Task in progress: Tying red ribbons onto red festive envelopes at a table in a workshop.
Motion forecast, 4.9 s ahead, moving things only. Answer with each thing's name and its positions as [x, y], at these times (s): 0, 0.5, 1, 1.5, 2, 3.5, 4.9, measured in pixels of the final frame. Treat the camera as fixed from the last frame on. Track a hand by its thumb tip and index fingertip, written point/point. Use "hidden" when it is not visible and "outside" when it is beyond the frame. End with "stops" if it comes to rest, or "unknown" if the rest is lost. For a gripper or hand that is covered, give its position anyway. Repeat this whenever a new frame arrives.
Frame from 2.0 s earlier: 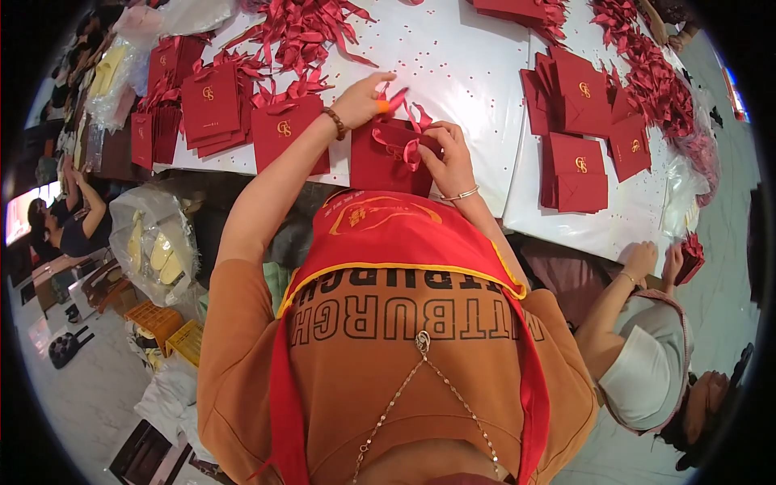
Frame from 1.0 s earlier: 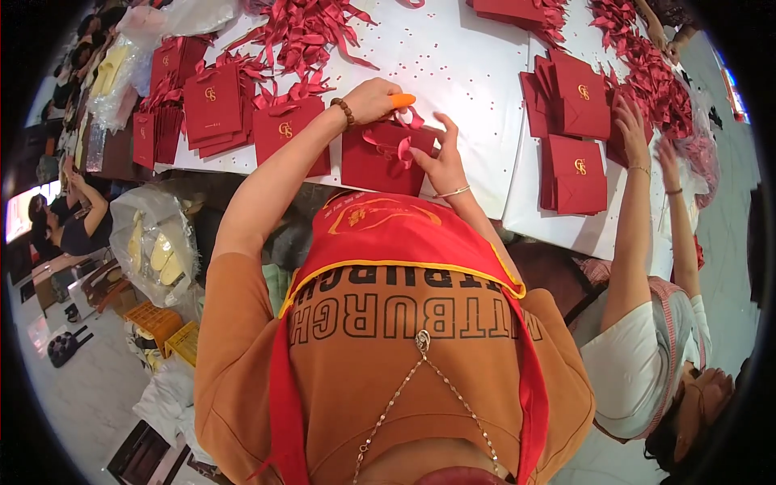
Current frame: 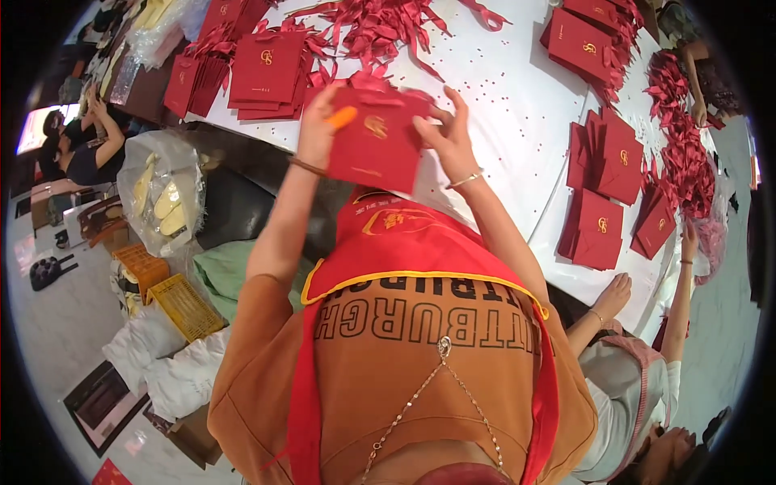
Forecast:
single red gift envelope with ribbon: [375, 138] [338, 138] [368, 137] [256, 77] [266, 84] hidden hidden
small stack of red ribboned envelopes: [341, 137] [339, 144] [370, 139] [257, 81] [266, 85] hidden hidden
thick stack of red ribboned envelopes: [269, 74] [269, 74] [269, 74] [269, 74] [268, 79] [433, 90] [451, 93]
left hand: [354, 112]/[346, 85] [316, 123]/[300, 115] [351, 132]/[348, 116] [240, 74]/[238, 66] [255, 84]/[258, 84] [384, 125]/[424, 47] [421, 118]/[420, 55]
right hand: [418, 122]/[442, 95] [355, 139]/[375, 118] [391, 140]/[394, 119] [321, 110]/[333, 93] [277, 92]/[311, 74] [448, 140]/[464, 90] [500, 74]/[501, 55]

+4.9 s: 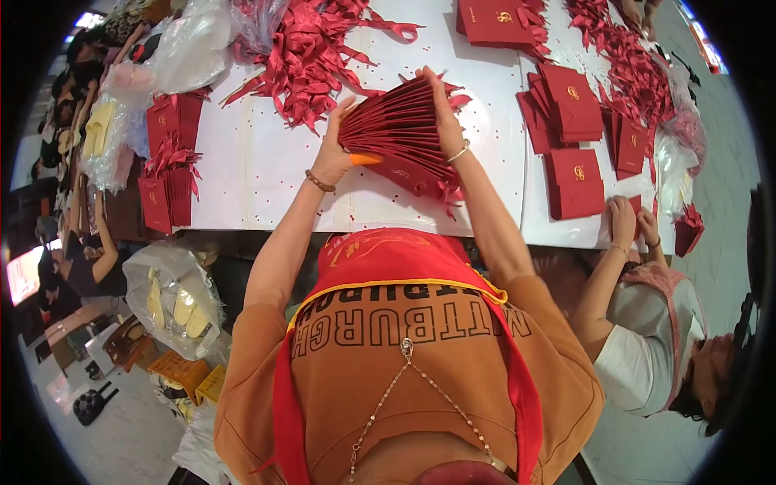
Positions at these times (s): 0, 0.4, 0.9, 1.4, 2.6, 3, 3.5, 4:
thick stack of red ribboned envelopes: [398, 133] [380, 149] [364, 158] [357, 147] stops
left hand: [381, 160]/[356, 102] [368, 162]/[344, 110] [363, 178]/[331, 110] [359, 172]/[313, 118] [343, 173]/[332, 166] [341, 178]/[330, 168] [343, 164]/[322, 151] [344, 170]/[327, 148]
right hand: [433, 90]/[426, 68] [408, 196]/[427, 112] [393, 217]/[418, 117] [397, 181]/[414, 100] [400, 157]/[401, 105] [398, 154]/[400, 104] [396, 152]/[395, 107] [399, 154]/[398, 111]

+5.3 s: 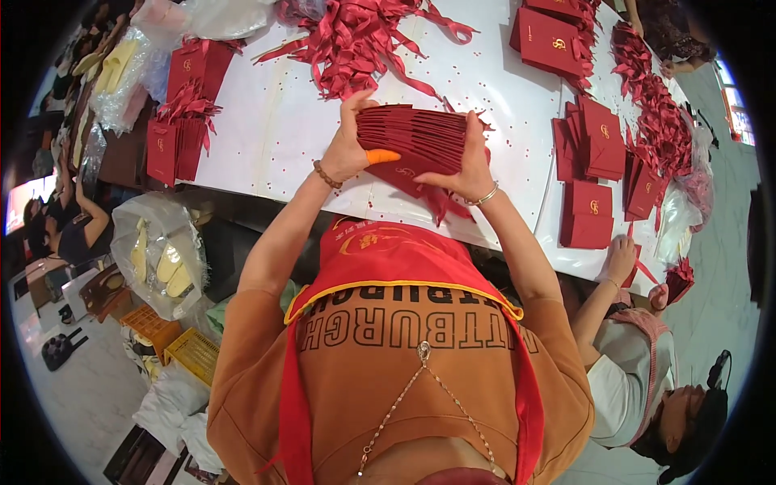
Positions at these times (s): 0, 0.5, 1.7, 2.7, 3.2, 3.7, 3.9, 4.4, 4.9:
thick stack of red ribboned envelopes: [411, 143] [411, 144] [437, 160] [416, 186] [404, 186] [408, 181] [396, 178] [384, 184] [397, 201]
left hand: [400, 161]/[372, 93] [409, 154]/[376, 116] [411, 163]/[423, 136] [402, 195]/[388, 159] [396, 185]/[389, 144] [402, 175]/[399, 139] [378, 170]/[384, 135] [359, 170]/[373, 147] [368, 181]/[384, 160]
right hand: [421, 179]/[471, 105] [426, 170]/[447, 123] [438, 148]/[446, 114] [439, 214]/[437, 177] [405, 194]/[410, 163] [407, 110]/[403, 128] [443, 98]/[423, 105] [441, 187]/[446, 153] [424, 126]/[426, 119]

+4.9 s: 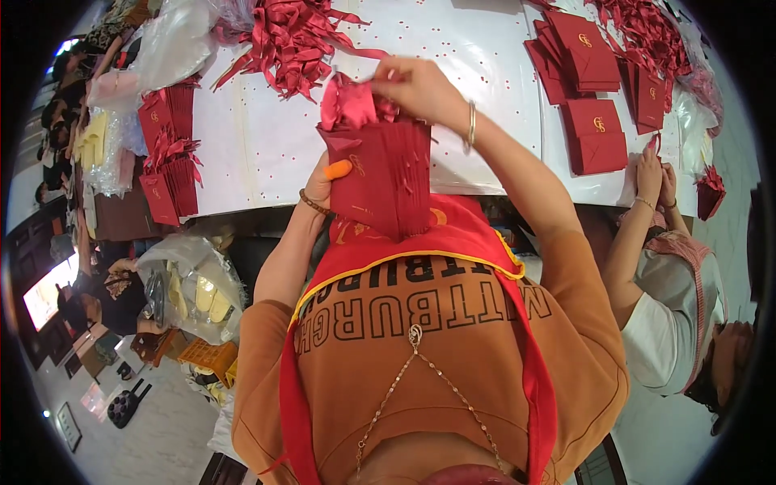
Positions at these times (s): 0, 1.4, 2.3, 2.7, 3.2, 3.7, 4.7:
thick stack of red ribboned envelopes: [378, 173] [355, 169] [361, 163] [359, 163] [367, 165] [361, 167] [346, 127]
left hand: [344, 162]/[358, 136] [328, 162]/[345, 134] [330, 161]/[347, 135] [327, 159]/[345, 133] [330, 160]/[346, 133] [326, 162]/[342, 142] [324, 129]/[326, 99]
right hand: [376, 91]/[379, 83] [382, 167]/[349, 110] [387, 140]/[366, 111] [382, 130]/[367, 87] [377, 91]/[377, 71] [407, 164]/[379, 111] [433, 47]/[434, 41]

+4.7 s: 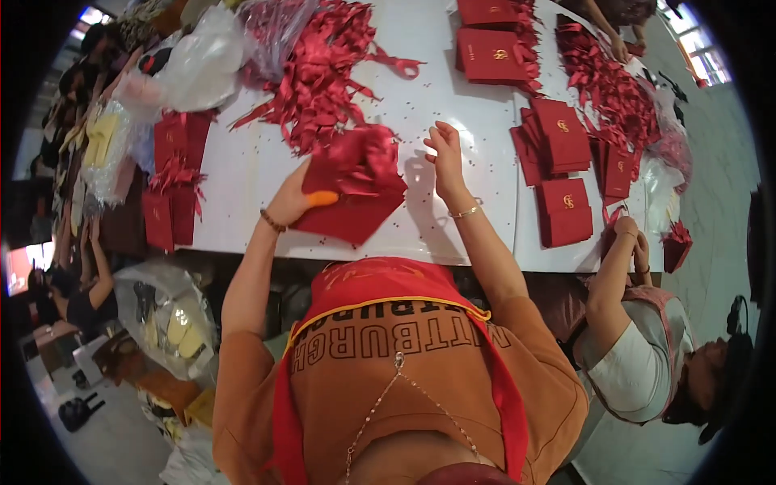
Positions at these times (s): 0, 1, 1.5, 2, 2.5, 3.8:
thick stack of red ribboned envelopes: [352, 194] [333, 194] [342, 195] [363, 198] [231, 195] [233, 140]
left hand: [333, 193]/[337, 165] [271, 178]/[298, 159] [273, 174]/[317, 163] [349, 212]/[353, 183] [220, 197]/[217, 176] [230, 148]/[229, 134]
right hand: [433, 131]/[433, 124] [361, 205]/[363, 163] [362, 212]/[372, 167] [370, 210]/[375, 181] [257, 187]/[262, 143] [242, 138]/[256, 127]

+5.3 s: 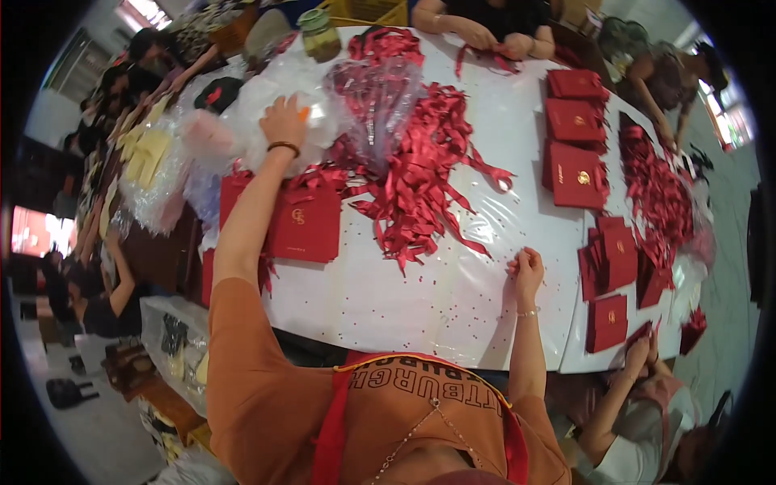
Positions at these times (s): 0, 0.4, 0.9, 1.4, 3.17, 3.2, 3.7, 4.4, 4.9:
thick stack of red ribboned envelopes: [574, 176] [574, 176] [568, 172] [554, 180] [536, 258] [539, 260] [541, 271] [539, 277] [523, 286]
left hand: [301, 111]/[293, 103] [299, 122]/[292, 125] [528, 167]/[515, 149] [556, 160]/[550, 157] [524, 267]/[526, 229] [530, 262]/[529, 228] [540, 275]/[545, 248] [530, 280]/[542, 264] [519, 288]/[530, 274]
right hand: [523, 252]/[523, 248] [514, 251]/[513, 246] [576, 177]/[590, 170] [562, 183]/[574, 177] [539, 284]/[574, 242] [540, 284]/[574, 242] [537, 285]/[555, 255] [536, 288]/[555, 262] [521, 309]/[539, 261]

